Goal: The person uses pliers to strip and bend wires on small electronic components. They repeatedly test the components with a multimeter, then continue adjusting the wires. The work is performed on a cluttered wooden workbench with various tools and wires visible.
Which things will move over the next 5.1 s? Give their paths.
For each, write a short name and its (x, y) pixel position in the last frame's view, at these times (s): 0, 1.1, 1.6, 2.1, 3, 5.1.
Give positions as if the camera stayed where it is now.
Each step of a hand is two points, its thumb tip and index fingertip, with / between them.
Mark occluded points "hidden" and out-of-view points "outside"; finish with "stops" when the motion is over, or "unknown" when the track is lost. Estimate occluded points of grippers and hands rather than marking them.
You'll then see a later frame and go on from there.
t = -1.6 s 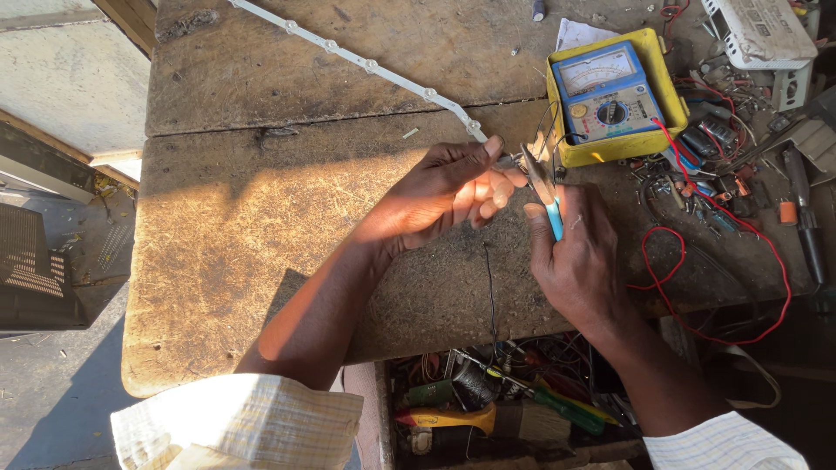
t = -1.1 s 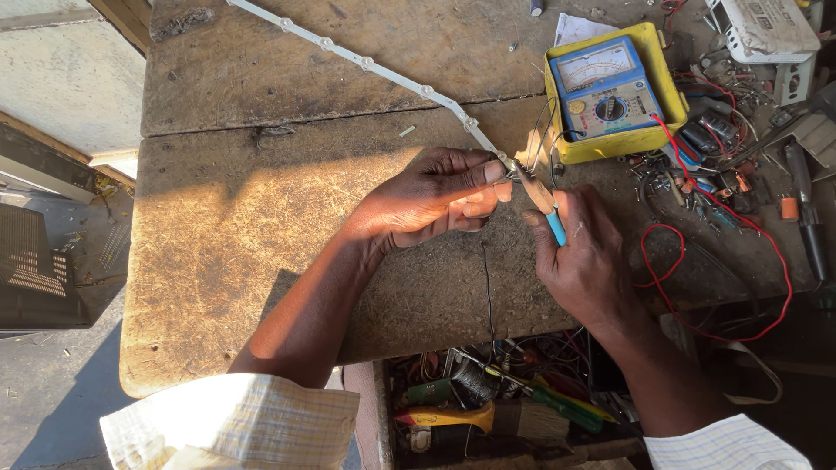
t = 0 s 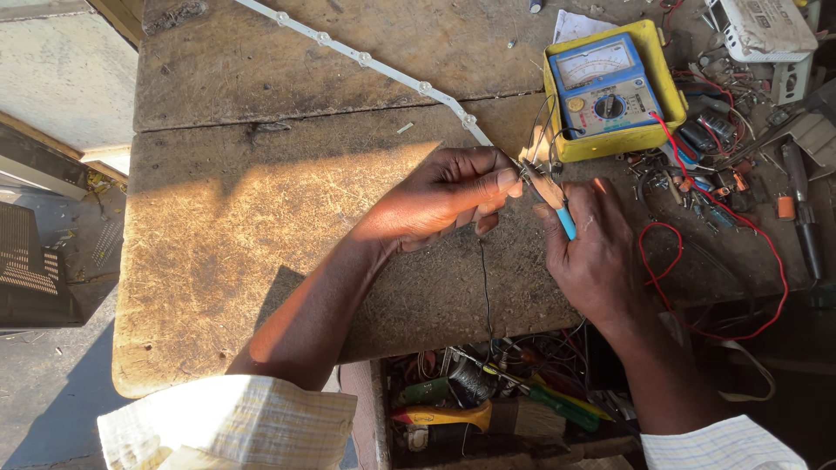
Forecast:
blue-handled needle-nose pliers: (559, 209) (547, 209) (552, 203) (554, 198) (539, 261) (493, 269)
small black transistor: (519, 176) (508, 165) (504, 165) (511, 158) (493, 122) hidden
left hand: (510, 179)/(514, 201) (502, 191)/(515, 165) (509, 178)/(509, 163) (506, 167)/(515, 163) (482, 127)/(481, 121) (379, 133)/(384, 145)
right hand: (541, 211)/(561, 195) (529, 216)/(552, 213) (534, 209)/(555, 199) (558, 213)/(562, 166) (556, 268)/(566, 224) unknown

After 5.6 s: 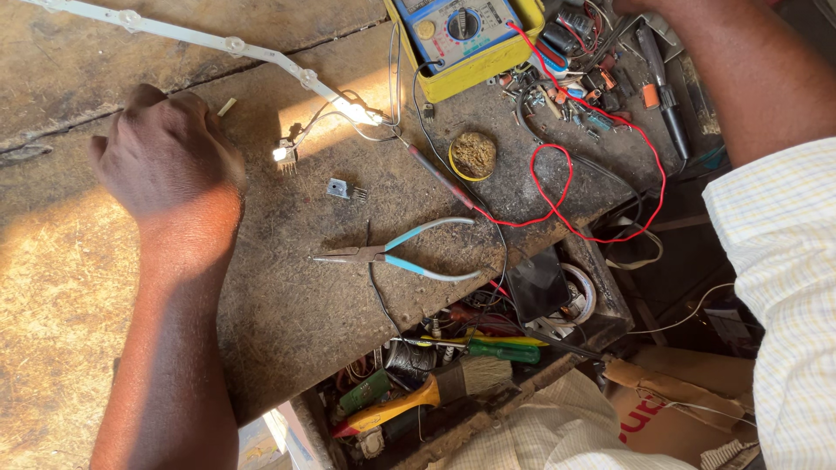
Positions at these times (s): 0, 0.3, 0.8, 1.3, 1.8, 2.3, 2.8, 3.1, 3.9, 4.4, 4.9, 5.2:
small black transistor: hidden hidden (567, 51) (474, 132) (340, 145) (252, 90) (224, 77) (163, 60) (283, 104) (321, 124) (334, 126) (335, 128)
black multimeter lead wire: (378, 292) (378, 292) (378, 292) (378, 292) (378, 292) (378, 292) (378, 292) (377, 290) (417, 161) (421, 239) (415, 244) (414, 246)
left hand: (189, 127)/(204, 140) (185, 116)/(198, 136) (147, 136)/(167, 140) (148, 134)/(153, 118) (346, 167)/(338, 128) (272, 89)/(270, 105) (252, 82)/(241, 92) (199, 60)/(184, 36) (309, 113)/(310, 88) (350, 142)/(350, 97) (355, 146)/(358, 101) (356, 146)/(359, 107)

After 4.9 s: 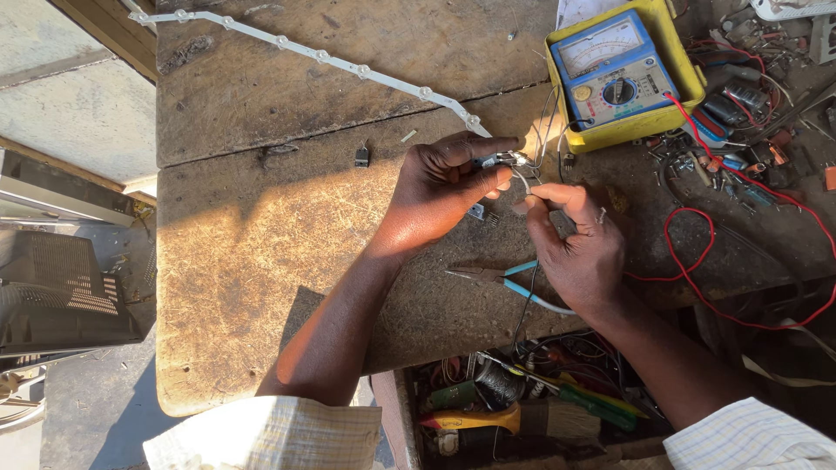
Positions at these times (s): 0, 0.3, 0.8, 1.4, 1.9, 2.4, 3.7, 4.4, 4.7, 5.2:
small black transistor: (494, 161) (494, 162) (494, 165) (476, 156) (478, 160) (479, 160) (490, 169) stops
red multimeter probe with lead: (568, 219) (568, 219) (568, 219) (568, 219) (565, 211) (583, 178) (552, 190) (555, 189) (555, 189) (566, 191)
black multimeter lead wire: (534, 268) (533, 270) (532, 280) (523, 254) (521, 251) (518, 250) (526, 253) stops
left hand: (506, 177)/(517, 145) (506, 178)/(516, 149) (503, 178)/(512, 156) (492, 158)/(496, 151) (495, 167)/(500, 152) (496, 170)/(500, 153) (505, 184)/(517, 165) stops
right hand: (533, 204)/(538, 192) (527, 205)/(533, 191) (518, 205)/(526, 189) (734, 249)/(748, 240) (594, 239)/(602, 218) (580, 190)/(579, 161) (537, 192)/(539, 174) (542, 188)/(542, 172) (541, 189)/(542, 172) (552, 188)/(553, 168)

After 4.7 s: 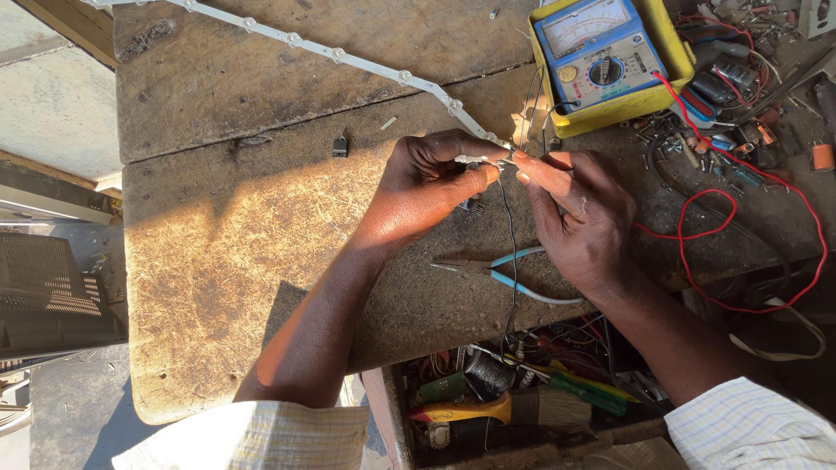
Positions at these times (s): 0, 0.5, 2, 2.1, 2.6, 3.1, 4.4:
red multimeter probe with lead: (541, 176) (551, 178) (529, 196) stops
black multimeter lead wire: (513, 245) (511, 243) (523, 250) (531, 253) (535, 265) (534, 270) (531, 272)
right hand: (526, 177)/(526, 159) (538, 176)/(538, 155) (554, 168)/(578, 133) (552, 165)/(555, 144) (534, 176)/(533, 161) stops

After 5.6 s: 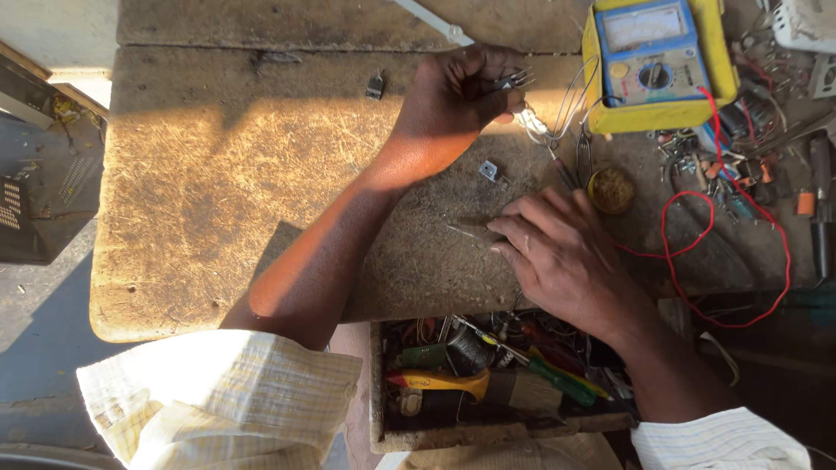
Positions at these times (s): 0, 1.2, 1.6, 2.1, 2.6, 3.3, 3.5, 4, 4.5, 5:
blue-handled needle-nose pliers: (503, 236) (620, 172) (594, 171) (584, 166) (576, 166) (574, 164) (581, 167) stops
small black transistor: (511, 81) (547, 103) (551, 95) (546, 105) (540, 108) (548, 99) (556, 109) (567, 104) (554, 96) (571, 91)
left hand: (518, 98)/(525, 65) (541, 121)/(556, 99) (540, 115)/(553, 92) (548, 122)/(557, 104) (550, 129)/(541, 111) (553, 113)/(544, 117) (541, 104)/(537, 146) (546, 103)/(539, 138) (549, 114)/(542, 123) (549, 108)/(542, 115)
right hand: (499, 253)/(497, 225) (609, 182)/(626, 134) (579, 184)/(594, 147) (572, 178)/(589, 144) (557, 170)/(581, 166) (554, 166)/(579, 159) (563, 169)/(591, 160) (559, 169)/(581, 163) (559, 171)/(580, 169) (572, 175)/(592, 166)

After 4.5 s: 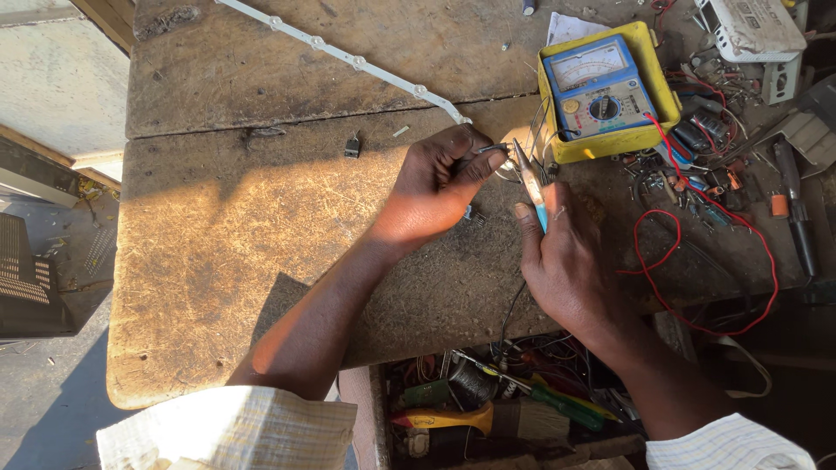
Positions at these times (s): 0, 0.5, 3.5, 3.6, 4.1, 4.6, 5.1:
blue-handled needle-nose pliers: (538, 202) (539, 204) (566, 253) stops
small black transistor: (494, 149) (508, 143) hidden hidden (361, 139) stops
left hand: (499, 160)/(497, 167) (498, 155)/(495, 160) (415, 133)/(380, 132) (425, 121)/(399, 110) (496, 183)/(501, 178) (496, 196)/(506, 177) (494, 187)/(512, 163)

